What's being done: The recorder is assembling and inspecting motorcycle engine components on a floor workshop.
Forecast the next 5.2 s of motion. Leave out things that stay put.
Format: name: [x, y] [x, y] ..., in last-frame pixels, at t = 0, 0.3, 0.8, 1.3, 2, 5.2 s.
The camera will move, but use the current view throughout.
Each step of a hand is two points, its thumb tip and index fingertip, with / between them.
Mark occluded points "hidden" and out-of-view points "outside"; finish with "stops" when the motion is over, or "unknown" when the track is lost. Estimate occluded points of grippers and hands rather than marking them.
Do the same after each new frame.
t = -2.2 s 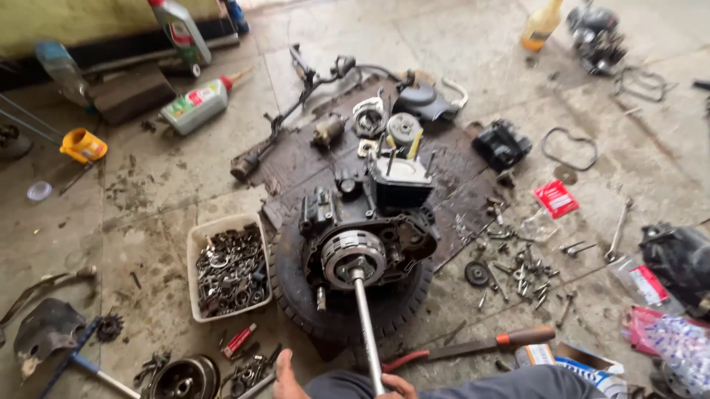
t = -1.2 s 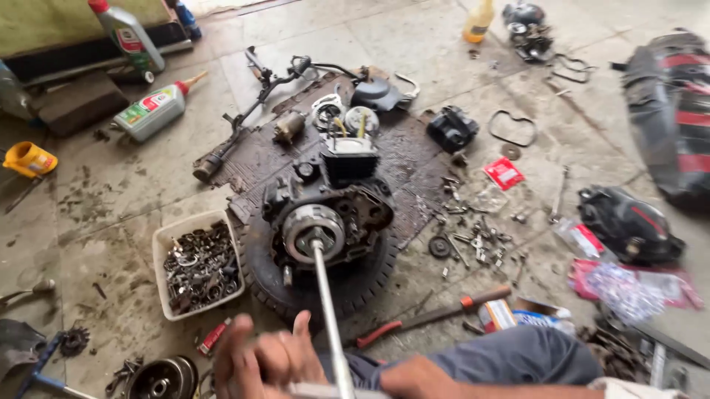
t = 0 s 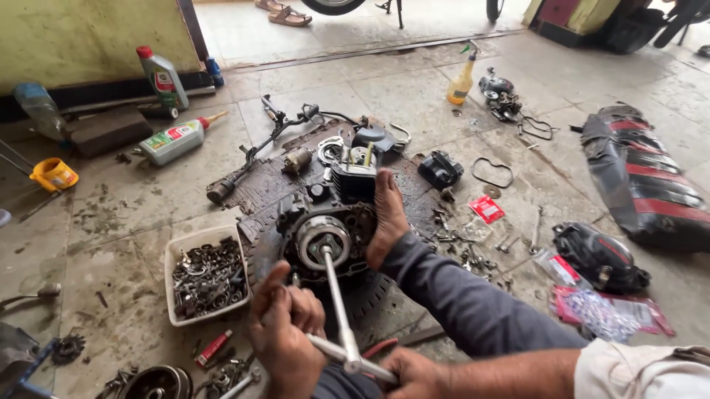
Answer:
long steel T-handle socket wrench: [339, 308] [342, 317] [343, 318] [345, 320] [345, 322] outside
left hand: [276, 289]/[285, 267] [283, 305]/[291, 281] [294, 332]/[302, 307] [302, 337]/[310, 314] [316, 343]/[324, 326] outside
right hand: [389, 168]/[361, 178] [380, 165]/[343, 179] [379, 165]/[346, 176] [374, 166]/[342, 176] [391, 178]/[356, 188] outside

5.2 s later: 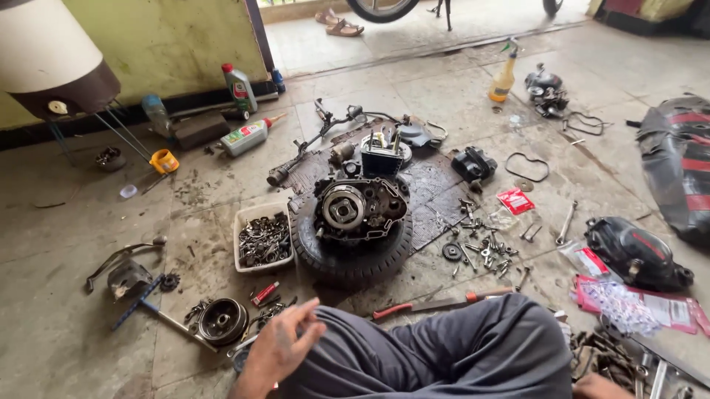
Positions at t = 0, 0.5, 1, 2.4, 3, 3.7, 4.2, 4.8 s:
left hand: [323, 328]/[315, 300] [351, 231]/[316, 198] [365, 215]/[326, 179] [365, 216]/[329, 181] [361, 218]/[327, 180] [351, 232]/[326, 197] [349, 232]/[326, 198] [358, 236]/[335, 202]

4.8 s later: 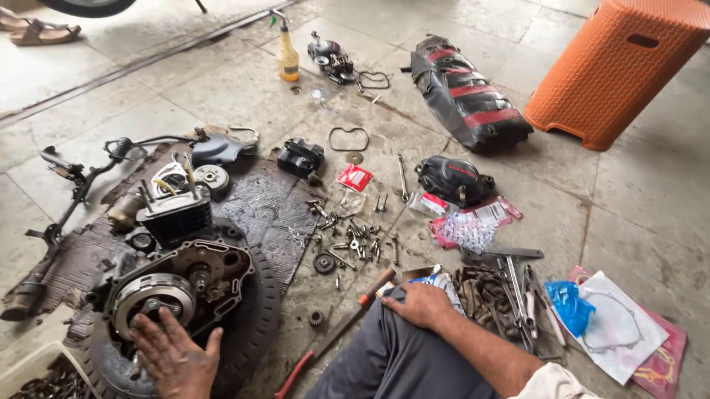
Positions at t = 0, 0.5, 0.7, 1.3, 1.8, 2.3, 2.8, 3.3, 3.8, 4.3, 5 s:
motorcycle engine block with clutch: [172, 272] [172, 272] [172, 272] [172, 272] [172, 272] [172, 272] [179, 272] [188, 274] [194, 289] [178, 292] [161, 289]
left hand: [219, 331]/[158, 311] [234, 321]/[162, 307] [230, 321]/[157, 306] [205, 322]/[121, 311] [195, 323]/[116, 307] [77, 323]/[68, 322] [114, 290]/[108, 270] [115, 303]/[117, 289] [128, 339]/[125, 325] [97, 349]/[110, 327] [203, 286]/[166, 269]
right hand: [384, 302]/[405, 290] [393, 291]/[409, 278] [398, 285]/[410, 273] [374, 305]/[388, 278] [325, 334]/[327, 321] [287, 247]/[291, 249] [224, 233]/[242, 215] [229, 226]/[240, 211] [221, 236]/[224, 220] [317, 287]/[311, 275] [388, 352]/[386, 311]

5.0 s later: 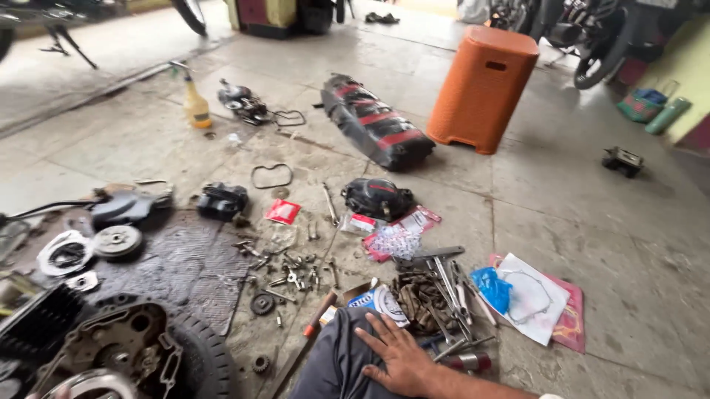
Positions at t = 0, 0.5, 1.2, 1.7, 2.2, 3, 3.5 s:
left hand: [167, 319]/[125, 304] [143, 353]/[111, 332] [160, 380]/[132, 329] [155, 360]/[139, 339] [154, 358]/[146, 346] [152, 360]/[146, 350] [149, 371]/[149, 347]
right hand: [364, 369]/[359, 327] [372, 332]/[376, 292] [324, 313]/[330, 296] [364, 231]/[363, 235] [382, 230]/[383, 232] [375, 227]/[381, 227] [363, 228]/[369, 231]

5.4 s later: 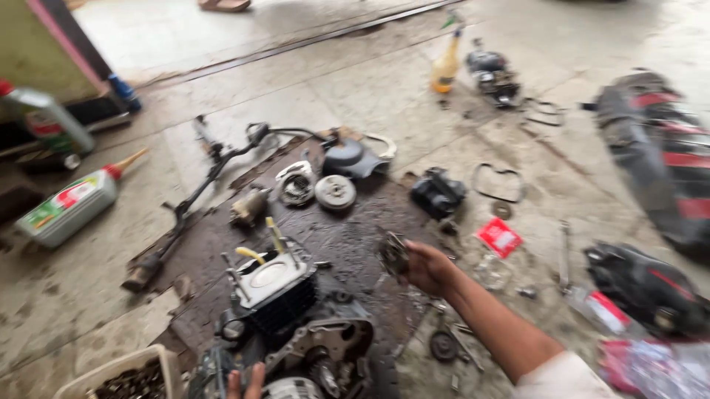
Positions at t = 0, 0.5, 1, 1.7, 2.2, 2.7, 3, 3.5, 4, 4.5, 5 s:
square metal clutch lifter plate: [394, 255] outside outside outside outside outside [380, 396] outside outside outside outside
left hand: [267, 386]/[263, 372] outside outside outside outside/[377, 389] unknown
right hand: [409, 244]/[390, 248] outside outside outside outside outside outside [610, 356]/[630, 292] outside/[608, 378] outside outside

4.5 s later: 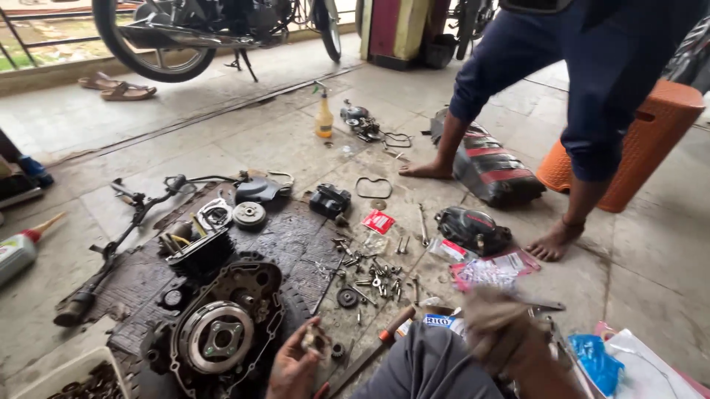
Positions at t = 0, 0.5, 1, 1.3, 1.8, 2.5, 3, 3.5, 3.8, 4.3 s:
square metal clutch lifter plate: [315, 340] [350, 365] [354, 376] [368, 373] [380, 359] [671, 290] [434, 300] [391, 303] stops
dirty striped brown rag: [494, 327] [435, 374] [428, 386] [437, 382] [428, 380] [605, 331] [457, 320] [439, 300] [502, 296] [439, 360]
small ball bearing: hidden hidden hidden [365, 358] [365, 356] [325, 350] [320, 349] [325, 342] [336, 341] [372, 370]
left hand: [316, 349]/[314, 318] [352, 390]/[356, 337] outside/[371, 356] [363, 374]/[372, 346] [361, 361]/[365, 354] [326, 355]/[330, 352] [322, 352]/[323, 351] [325, 346]/[329, 345] [333, 347]/[339, 344] [366, 376]/[374, 377]
right hand: [427, 390]/[395, 370] [381, 359]/[375, 358] [366, 387]/[360, 375] [372, 366]/[364, 362] [386, 354]/[379, 344] [685, 299]/[698, 280] [444, 304]/[448, 300] [446, 288]/[441, 286] [529, 272]/[507, 268] [380, 385]/[373, 373]

